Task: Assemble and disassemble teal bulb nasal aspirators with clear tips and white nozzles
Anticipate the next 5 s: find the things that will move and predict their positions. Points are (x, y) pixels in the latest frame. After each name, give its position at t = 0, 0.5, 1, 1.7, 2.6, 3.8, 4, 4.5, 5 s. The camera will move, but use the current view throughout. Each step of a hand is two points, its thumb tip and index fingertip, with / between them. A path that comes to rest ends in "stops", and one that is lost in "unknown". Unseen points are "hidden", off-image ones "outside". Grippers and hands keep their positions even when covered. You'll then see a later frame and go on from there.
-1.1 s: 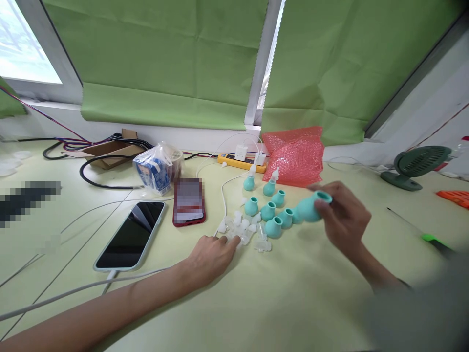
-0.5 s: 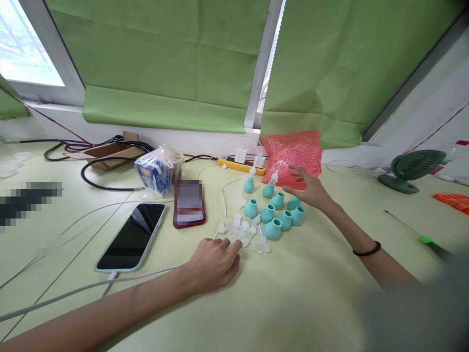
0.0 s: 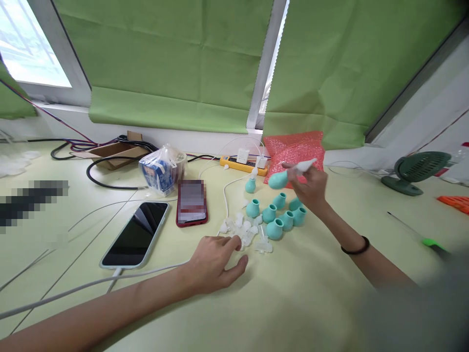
teal bulb aspirator with nozzle: (281, 179) (260, 283) (255, 282) (255, 277) (262, 260) (257, 260) (262, 257) (265, 260) (260, 287)
left hand: (243, 257)/(238, 253) (253, 268)/(236, 280) (233, 219)/(230, 214) (221, 226)/(218, 225) (242, 255)/(245, 250) (242, 261)/(239, 255) (242, 264)/(241, 256) (231, 227)/(231, 229) (256, 278)/(238, 281)
right hand: (287, 173)/(284, 170) (246, 285)/(243, 279) (242, 289)/(238, 277) (248, 282)/(240, 272) (251, 259)/(250, 246) (250, 258)/(248, 245) (254, 257)/(252, 245) (256, 262)/(258, 248) (248, 294)/(249, 283)

